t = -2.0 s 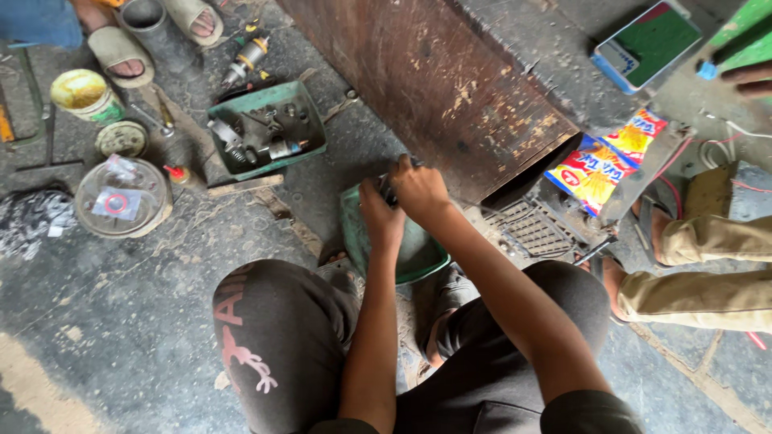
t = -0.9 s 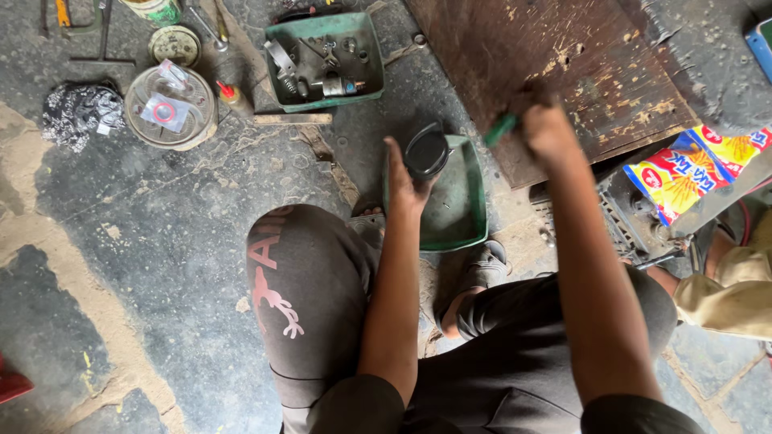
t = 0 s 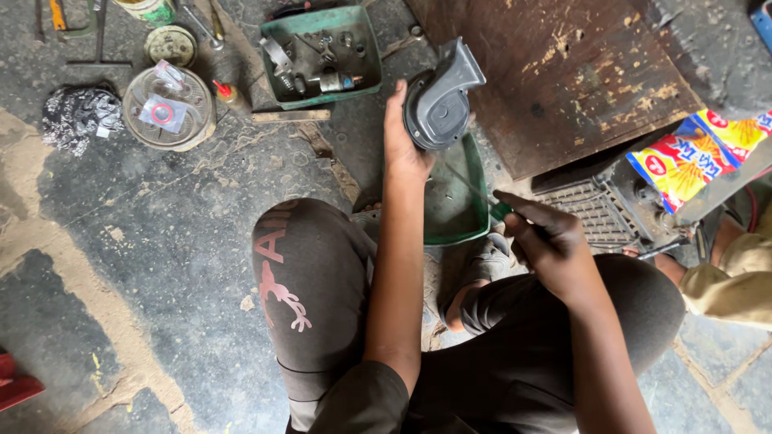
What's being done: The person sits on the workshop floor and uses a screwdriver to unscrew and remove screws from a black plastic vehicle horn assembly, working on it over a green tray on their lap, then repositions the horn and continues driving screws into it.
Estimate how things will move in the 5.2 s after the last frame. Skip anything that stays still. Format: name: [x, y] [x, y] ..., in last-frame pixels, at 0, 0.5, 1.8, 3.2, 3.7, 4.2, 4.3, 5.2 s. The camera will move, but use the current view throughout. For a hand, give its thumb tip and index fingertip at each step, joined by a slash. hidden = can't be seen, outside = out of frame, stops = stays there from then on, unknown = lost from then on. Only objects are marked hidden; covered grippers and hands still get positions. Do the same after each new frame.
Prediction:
black plastic vehicle horn: [440, 102] [452, 106] [448, 112] [452, 115] [460, 112] [462, 114] [459, 114] [464, 121]
green-handled screwdriver: [495, 207] [493, 198] [489, 196] [486, 199] [488, 200] [481, 204] [476, 202] [473, 201]
left hand: [395, 84]/[431, 74] [420, 86]/[432, 78] [416, 90]/[432, 83] [425, 95]/[438, 89] [433, 94]/[447, 88] [439, 100]/[450, 91] [438, 100]/[447, 95] [439, 98]/[450, 109]
right hand: [507, 221]/[499, 198] [500, 212]/[495, 188] [495, 208]/[489, 187] [493, 209]/[487, 190] [495, 210]/[489, 192] [497, 208]/[478, 192] [491, 205]/[470, 191] [479, 202]/[460, 185]

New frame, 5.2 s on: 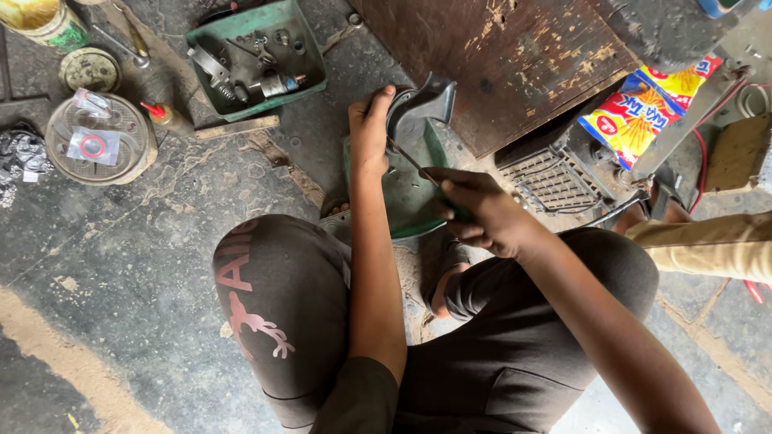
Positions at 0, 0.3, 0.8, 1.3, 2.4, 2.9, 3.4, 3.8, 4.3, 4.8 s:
black plastic vehicle horn: [417, 108] [414, 126] [422, 108] [415, 93] [409, 91] [415, 94] [411, 100] [409, 94] [418, 93] [404, 91]
green-handled screwdriver: [439, 189] [444, 179] [459, 173] [452, 165] [449, 169] [445, 178] [440, 173] [445, 179] [444, 185] [429, 172]
left hand: [388, 88]/[401, 98] [400, 100]/[400, 109] [386, 91]/[404, 96] [362, 92]/[415, 77] [368, 87]/[402, 73] [384, 87]/[395, 76] [384, 95]/[387, 85] [381, 91]/[383, 79] [388, 88]/[392, 77] [371, 91]/[374, 75]
right hand: [445, 190]/[424, 175] [446, 208]/[427, 164] [473, 184]/[459, 164] [460, 174]/[447, 152] [452, 178]/[441, 159] [458, 175]/[436, 165] [441, 195]/[434, 166] [457, 186]/[436, 165] [458, 178]/[430, 169] [442, 204]/[427, 161]

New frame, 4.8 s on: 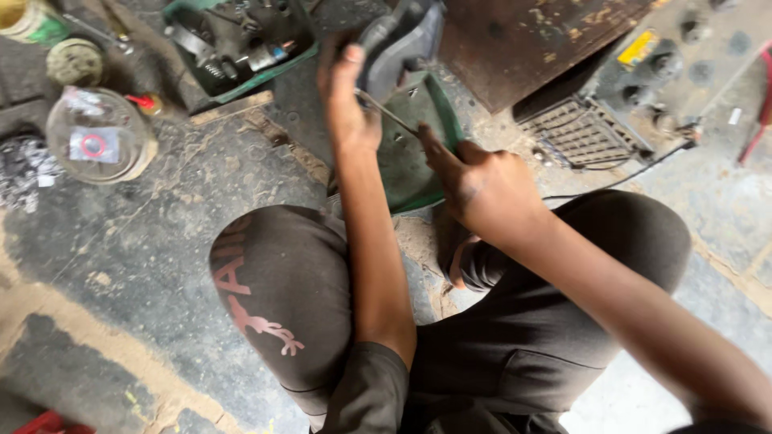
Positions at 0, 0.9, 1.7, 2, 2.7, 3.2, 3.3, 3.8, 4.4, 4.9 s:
black plastic vehicle horn: [396, 51] [400, 34] [397, 42] [402, 38] [399, 53] [394, 68] [393, 70] [395, 73] [397, 47] [397, 45]
green-handled screwdriver: [432, 145] [455, 153] [453, 152] [445, 158] [425, 145] [420, 148] [418, 144] [420, 144] [447, 134] [437, 148]
left hand: [356, 56]/[359, 35] [365, 49]/[366, 29] [359, 51]/[363, 25] [364, 56]/[368, 33] [370, 52]/[368, 33] [370, 58]/[368, 44] [366, 62]/[364, 49] [371, 60]/[373, 52] [350, 45]/[372, 29] [349, 46]/[372, 19]
right hand: [449, 179]/[428, 132] [453, 172]/[447, 138] [467, 168]/[462, 141] [460, 172]/[435, 145] [430, 164]/[404, 134] [430, 166]/[403, 121] [431, 170]/[403, 122] [445, 178]/[410, 120] [458, 149]/[439, 119] [448, 158]/[421, 127]

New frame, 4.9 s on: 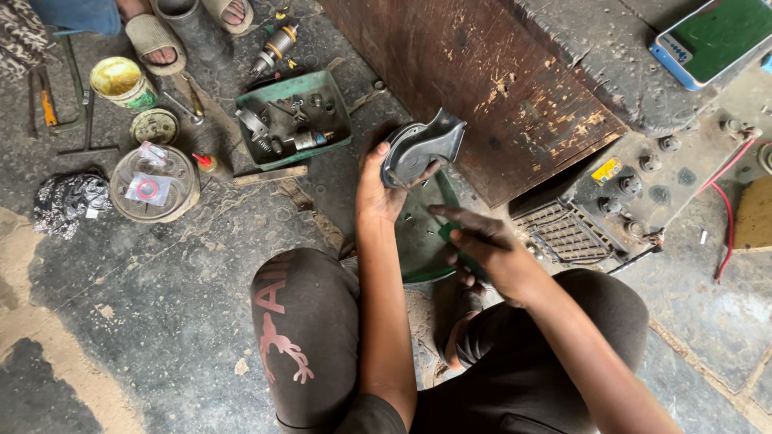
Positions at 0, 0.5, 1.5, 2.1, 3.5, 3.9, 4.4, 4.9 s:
black plastic vehicle horn: [420, 149] [428, 153] [423, 153] [407, 158] [409, 152] stops
green-handled screwdriver: [445, 229] [444, 232] [438, 218] [423, 214] [438, 221] stops
left hand: [383, 146]/[402, 129] [394, 140]/[399, 131] [404, 149]/[402, 144] [386, 146]/[384, 140] [364, 142]/[395, 132] stops
right hand: [454, 238]/[433, 212] [452, 230]/[428, 205] [442, 233]/[424, 209] [445, 249]/[419, 201] [449, 245]/[428, 208] stops

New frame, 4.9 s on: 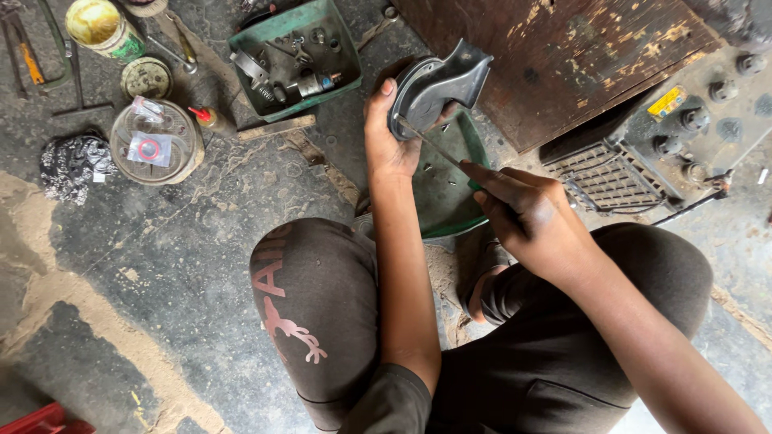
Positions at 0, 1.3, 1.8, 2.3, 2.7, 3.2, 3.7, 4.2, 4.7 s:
black plastic vehicle horn: [437, 90] [450, 87] [465, 92] [466, 92] [474, 98] [476, 100] [483, 92] [478, 99] [474, 99]
green-handled screwdriver: [472, 178] [467, 169] [473, 186] [487, 176] [481, 157] [484, 158] [502, 172] [507, 167] [514, 156]
left hand: [383, 83]/[418, 67] [420, 87]/[429, 57] [431, 91]/[445, 69] [430, 76]/[440, 67] [441, 77]/[451, 73] [445, 81]/[454, 74] [458, 96]/[463, 71] [458, 94]/[464, 77] [447, 91]/[442, 80]
right hand: [481, 200]/[460, 160] [478, 216]/[454, 154] [478, 201]/[446, 179] [485, 180]/[484, 166] [487, 180]/[476, 131] [495, 183]/[475, 134] [500, 167]/[466, 165] [498, 154]/[483, 118] [516, 176]/[503, 143]

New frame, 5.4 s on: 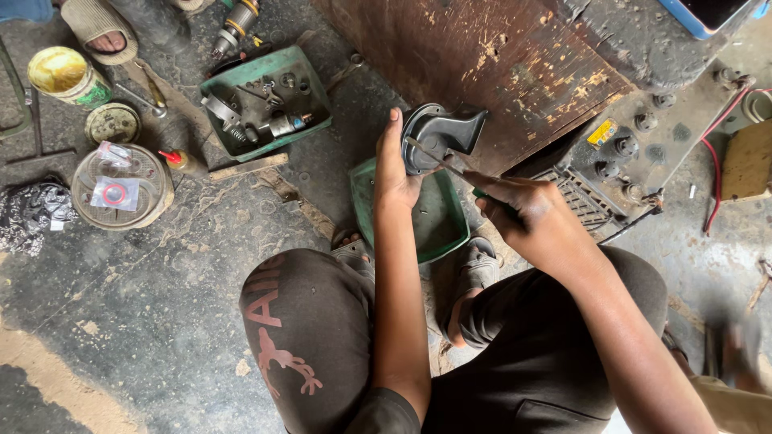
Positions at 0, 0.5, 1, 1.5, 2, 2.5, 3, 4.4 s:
green-handled screwdriver: [474, 187] [470, 181] [467, 190] [459, 192] [466, 202] [477, 188] [480, 189] [473, 192]
left hand: [390, 111]/[423, 113] [400, 116]/[411, 115] [404, 122]/[407, 118] [408, 124]/[416, 119] [400, 113]/[418, 102] [394, 112]/[417, 104] [399, 114]/[423, 108] [402, 122]/[412, 117]
right hand: [483, 207]/[466, 174] [492, 212]/[464, 177] [492, 222]/[458, 182] [476, 225]/[449, 181] [477, 208]/[453, 182] [486, 205]/[474, 178] [493, 202]/[475, 175] [500, 224]/[467, 184]

